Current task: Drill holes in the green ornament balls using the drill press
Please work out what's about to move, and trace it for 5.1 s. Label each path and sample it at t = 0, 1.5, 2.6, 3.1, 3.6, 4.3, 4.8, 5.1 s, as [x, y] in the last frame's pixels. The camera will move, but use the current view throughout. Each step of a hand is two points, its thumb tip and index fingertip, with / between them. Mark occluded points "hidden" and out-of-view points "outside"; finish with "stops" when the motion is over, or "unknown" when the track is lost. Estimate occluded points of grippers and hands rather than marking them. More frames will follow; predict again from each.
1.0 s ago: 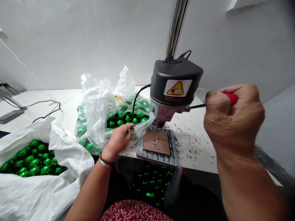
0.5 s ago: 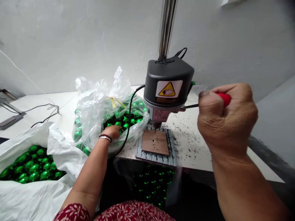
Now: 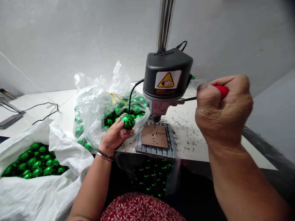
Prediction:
drill press lever with red knob: [220, 92] [220, 97] [218, 112] [208, 125] [210, 123] [223, 85] [223, 88] [222, 92]
shiny green ornament ball: [128, 122] [149, 131] [155, 132] [154, 133] [154, 132] hidden hidden hidden
shiny green ornament ball: hidden hidden hidden hidden hidden hidden [123, 115] [129, 120]
left hand: [126, 120]/[127, 114] [153, 136]/[149, 126] [159, 137]/[156, 128] [158, 137]/[156, 130] [159, 137]/[155, 129] [124, 119]/[126, 116] [126, 116]/[123, 113] [126, 115]/[130, 114]
right hand: [202, 85]/[205, 88] [209, 86]/[206, 93] [201, 104]/[206, 107] [196, 116]/[199, 120] [197, 113]/[199, 115] [202, 78]/[207, 83] [203, 82]/[206, 86] [203, 86]/[207, 89]

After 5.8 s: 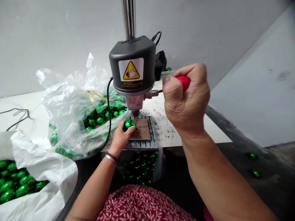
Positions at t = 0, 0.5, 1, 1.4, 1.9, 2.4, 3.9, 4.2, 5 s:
drill press lever with red knob: [182, 83] [182, 83] [182, 91] [181, 99] [182, 96] [183, 92] [177, 111] [172, 120] [184, 71]
shiny green ornament ball: [130, 126] [135, 127] [137, 126] [138, 127] [137, 127] [138, 127] [137, 127] [138, 128] [128, 140]
left hand: [134, 126]/[129, 122] [139, 130]/[134, 120] [140, 132]/[137, 121] [141, 133]/[137, 122] [140, 133]/[136, 122] [140, 129]/[137, 123] [141, 131]/[136, 124] [141, 131]/[136, 124] [132, 147]/[126, 133]
right hand: [167, 76]/[171, 80] [168, 75]/[171, 81] [168, 83]/[173, 88] [167, 93]/[172, 97] [168, 89]/[172, 91] [166, 86]/[171, 88] [165, 103]/[170, 108] [162, 114]/[165, 116] [171, 67]/[174, 73]

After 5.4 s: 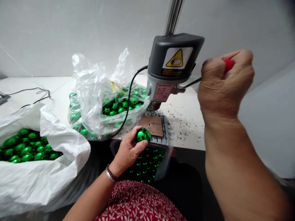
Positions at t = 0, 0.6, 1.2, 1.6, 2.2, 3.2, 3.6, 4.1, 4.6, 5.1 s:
drill press lever with red knob: [226, 66] [226, 72] [226, 73] [225, 74] [225, 73] [224, 72] [223, 72] [222, 69] [225, 78] [214, 101]
shiny green ornament ball: [143, 136] [138, 142] hidden hidden hidden hidden hidden hidden hidden hidden
shiny green ornament ball: hidden hidden hidden [115, 102] [142, 122] [146, 120] [149, 119] [152, 120] stops
left hand: [147, 141]/[143, 129] [133, 137]/[137, 135] [115, 109]/[117, 108] [120, 104]/[116, 99] [141, 120]/[141, 120] [148, 122]/[142, 115] [151, 122]/[147, 115] [154, 125]/[150, 113] [154, 127]/[151, 116] [155, 127]/[152, 118]
right hand: [216, 50]/[213, 68] [212, 69]/[219, 73] [211, 67]/[208, 72] [210, 65]/[209, 73] [209, 65]/[213, 71] [209, 62]/[214, 70] [208, 62]/[217, 70] [206, 62]/[218, 70] [212, 71]/[215, 78] [206, 95]/[205, 99]

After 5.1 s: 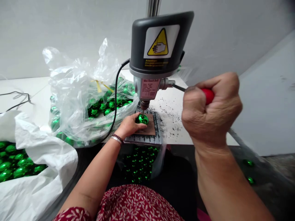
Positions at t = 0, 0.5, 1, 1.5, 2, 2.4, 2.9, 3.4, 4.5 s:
drill press lever with red knob: [205, 96] [193, 110] [215, 64] [218, 58] [218, 58] [217, 60] [215, 60] stops
shiny green ornament ball: [143, 120] [142, 120] [141, 121] [142, 158] hidden hidden hidden hidden hidden
shiny green ornament ball: hidden hidden hidden hidden hidden [108, 108] [129, 121] [132, 119] [138, 118]
left hand: [146, 126]/[143, 116] [146, 127]/[143, 116] [145, 128]/[142, 116] [127, 129]/[129, 117] [112, 115]/[109, 109] [110, 107]/[109, 98] [124, 113]/[130, 115] [138, 121]/[132, 115] [141, 119]/[137, 114]
right hand: [196, 90]/[195, 94] [184, 102]/[187, 105] [201, 65]/[200, 71] [206, 51]/[200, 60] [202, 52]/[199, 60] [199, 55]/[200, 62] [199, 55]/[203, 61] [199, 54]/[204, 59] [196, 55]/[210, 57]

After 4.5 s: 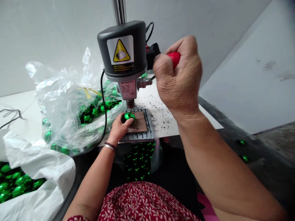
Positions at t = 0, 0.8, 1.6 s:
drill press lever with red knob: [172, 60] [176, 64] [178, 81]
left hand: [132, 119]/[128, 114] [136, 124]/[133, 115] [136, 124]/[133, 115]
right hand: [159, 58]/[168, 59] [162, 60]/[167, 63] [163, 79]/[166, 80]

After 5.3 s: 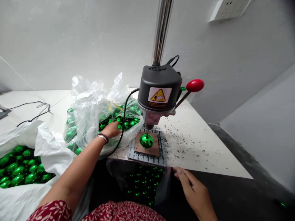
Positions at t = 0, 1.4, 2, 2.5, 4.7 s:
shiny green ornament ball: [147, 141] [151, 154] [146, 181] hidden hidden
shiny green ornament ball: hidden [124, 156] [128, 161] [140, 168] [144, 134]
right hand: [177, 170]/[173, 168] [146, 159]/[151, 145] [142, 187]/[140, 173] [137, 173]/[137, 155] [149, 137]/[145, 130]

